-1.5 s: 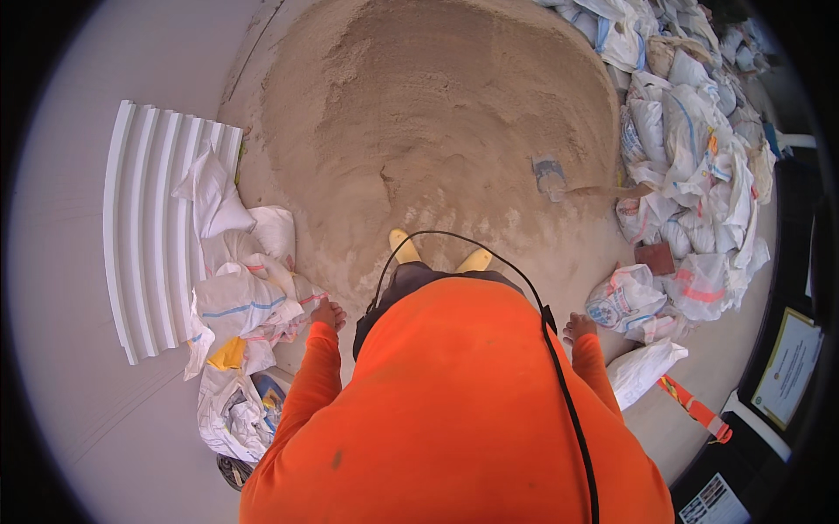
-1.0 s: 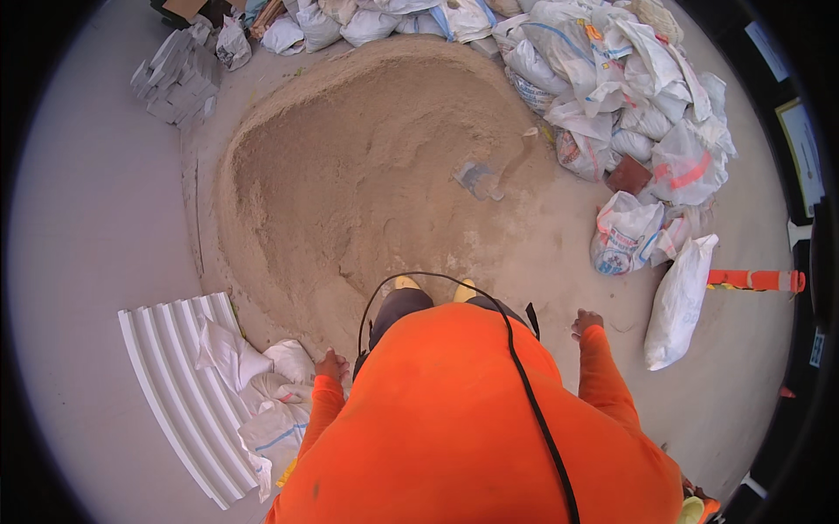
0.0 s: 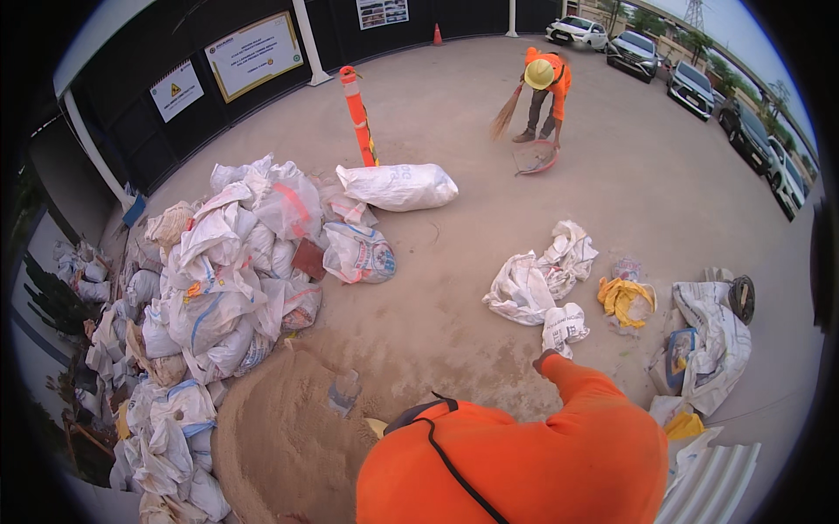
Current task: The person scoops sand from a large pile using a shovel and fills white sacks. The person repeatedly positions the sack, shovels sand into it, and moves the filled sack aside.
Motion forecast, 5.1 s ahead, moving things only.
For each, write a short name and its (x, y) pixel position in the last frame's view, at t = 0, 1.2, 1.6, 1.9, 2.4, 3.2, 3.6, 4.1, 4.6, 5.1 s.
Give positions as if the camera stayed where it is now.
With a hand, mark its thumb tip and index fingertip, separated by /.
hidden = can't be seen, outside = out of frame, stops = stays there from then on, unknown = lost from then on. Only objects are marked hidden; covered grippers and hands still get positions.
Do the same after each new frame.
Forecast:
white woven sack with orange logo: (520, 290) (520, 290) (520, 290) (520, 290) (520, 290) (518, 282) (517, 294) (488, 261) (454, 262) (439, 260)
left hand: (269, 492)/(284, 490) (332, 479)/(344, 479) (376, 454)/(382, 462) (383, 442)/(382, 451) (380, 354)/(387, 361) (425, 380)/(432, 391) (427, 354)/(435, 364) (483, 231)/(480, 242) (450, 233)/(452, 236) (410, 279)/(404, 269)
right hand: (533, 363)/(542, 366) (550, 373)/(549, 365) (579, 392)/(579, 389) (596, 399)/(597, 391) (563, 383)/(570, 389) (531, 253)/(536, 244) (531, 280)/(531, 282) (511, 232)/(509, 233) (489, 254)/(492, 251) (491, 213)/(491, 221)

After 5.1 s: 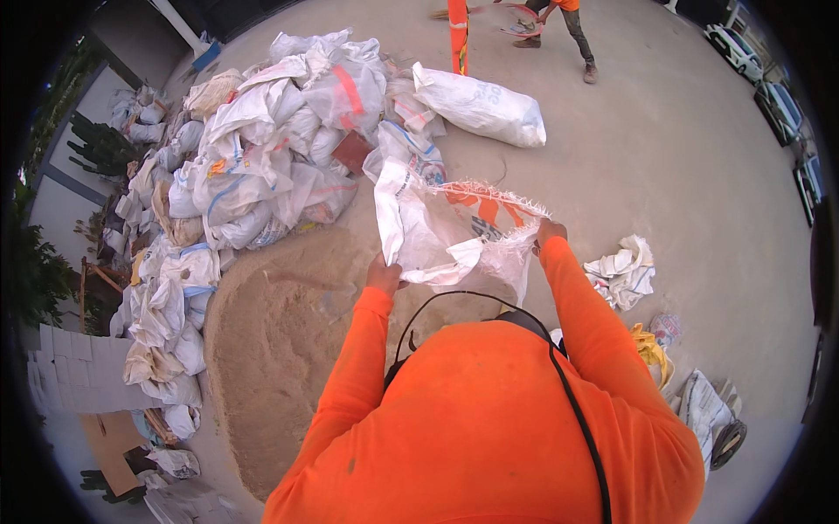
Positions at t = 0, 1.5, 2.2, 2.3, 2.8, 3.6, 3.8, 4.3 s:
white woven sack with orange logo: (459, 236) (431, 246) (461, 259) (458, 262) (469, 269) (466, 264) (459, 269) (455, 271)
left hand: (398, 268)/(399, 247) (405, 232)/(404, 224) (428, 262)/(435, 251) (423, 267)/(429, 257) (425, 281)/(430, 274) (432, 273)/(433, 278) (425, 278)/(425, 284) (422, 282)/(423, 286)
right hand: (543, 218)/(538, 225) (518, 271)/(524, 277) (510, 295)/(519, 296) (514, 288)/(521, 293) (523, 284)/(526, 295) (523, 283)/(530, 290) (517, 283)/(524, 293) (519, 281)/(523, 288)

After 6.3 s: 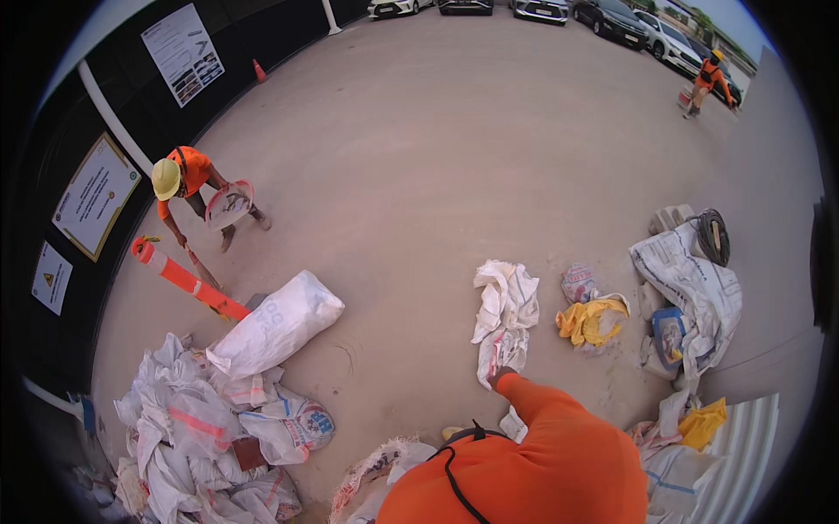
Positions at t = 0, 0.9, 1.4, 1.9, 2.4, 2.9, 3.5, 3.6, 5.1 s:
white woven sack with orange logo: (374, 482) (370, 453) (386, 433) (389, 489) outside outside outside outside (400, 509)
left hand: (367, 490)/(370, 489) (361, 466)/(364, 464) (368, 503)/(369, 497) outside outside outside outside outside outside
right hand: (490, 378)/(501, 375) (384, 418)/(387, 419) (379, 377)/(381, 372) (393, 426)/(400, 419) (424, 494)/(426, 487) (512, 453)/(528, 448) (446, 481)/(442, 463) outside/(400, 519) (448, 492)/(443, 485)

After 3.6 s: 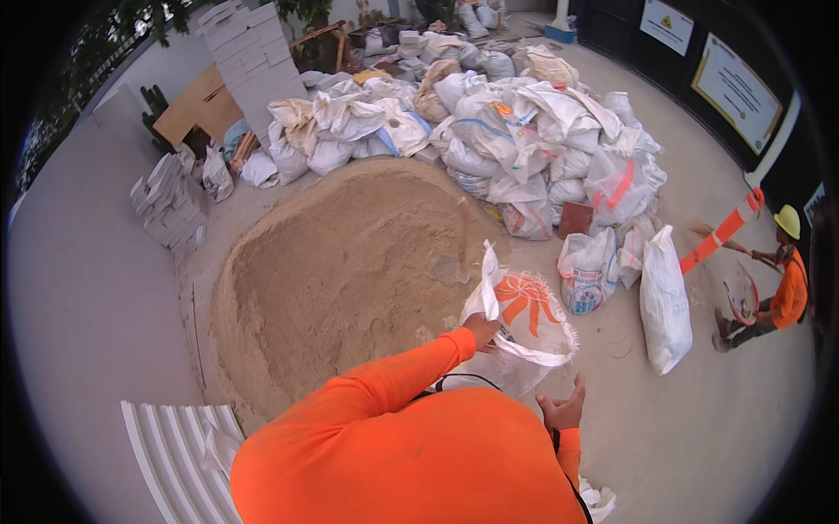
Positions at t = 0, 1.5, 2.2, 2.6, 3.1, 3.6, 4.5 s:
white woven sack with orange logo: (518, 330) (577, 377) (553, 340) (478, 311) (421, 289) (402, 290) (389, 266)
wooden-handled hoe (shovel): (461, 249) (461, 249) (461, 249) (461, 249) (461, 249) (472, 247) (467, 192)
left hand: (495, 329)/(496, 332) (544, 320)/(531, 319) (457, 328)/(456, 342) (447, 305)/(452, 303) (376, 295)/(381, 293) (356, 298)/(358, 299) (342, 269)/(344, 277)
right hand: (545, 394)/(578, 376) (576, 429)/(586, 429) (536, 384)/(548, 375) (493, 366)/(502, 353) (516, 290)/(526, 289) (475, 215)/(474, 232) (452, 189)/(455, 191)

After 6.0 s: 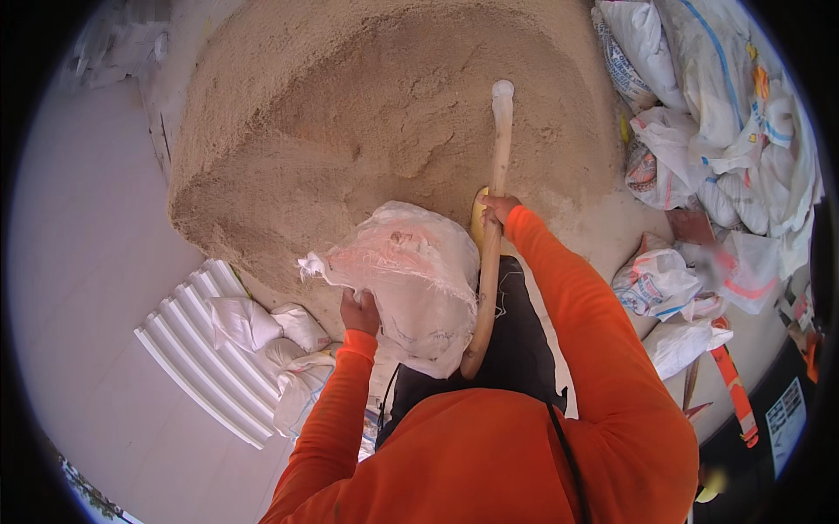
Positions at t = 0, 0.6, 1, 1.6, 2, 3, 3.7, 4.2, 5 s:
white woven sack with orange logo: (406, 282) (427, 209) (417, 211) (415, 231) (401, 237) (426, 218) (409, 238) (378, 274) (384, 252)
wooden-handled hoe (shovel): (494, 223) (552, 236) (548, 271) (531, 239) (553, 227) (569, 221) (570, 338) (399, 357) (789, 332)
left hand: (366, 294)/(360, 291) (373, 233)/(367, 218) (367, 218)/(367, 207) (374, 255)/(373, 245) (356, 254)/(357, 245) (381, 250)/(383, 241) (370, 261)/(378, 253) (328, 272)/(336, 264) (336, 272)/(344, 268)
right hand: (481, 198)/(485, 205) (565, 280)/(562, 287) (548, 370)/(530, 374) (578, 302)/(570, 299) (551, 255)/(557, 264) (539, 191)/(545, 192) (539, 361)/(549, 340) (402, 402)/(405, 379) (776, 344)/(798, 296)

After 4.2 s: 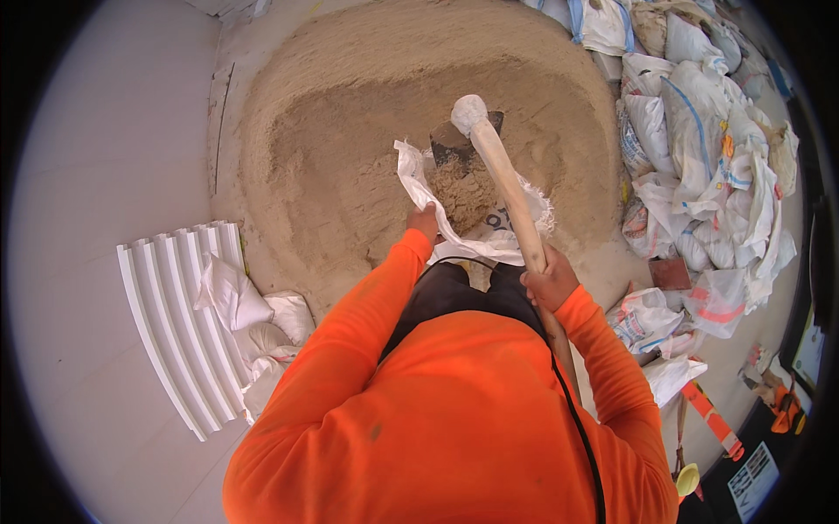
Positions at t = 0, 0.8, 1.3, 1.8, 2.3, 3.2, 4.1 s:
wooden-handled hoe (shovel): (527, 236) (710, 135) (565, 174) (607, 206) (601, 209) (626, 164) (579, 197)
left hand: (432, 203)/(432, 205) (430, 212)/(429, 216) (441, 243)/(439, 248) (454, 239)/(453, 239) (442, 242)/(443, 244) (443, 222)/(443, 226) (455, 242)/(451, 244)
right hand: (526, 276)/(527, 259) (700, 123)/(702, 118) (560, 150)/(564, 154) (582, 185)/(585, 188) (590, 215)/(592, 216) (619, 212)/(620, 200) (562, 172)/(565, 176)

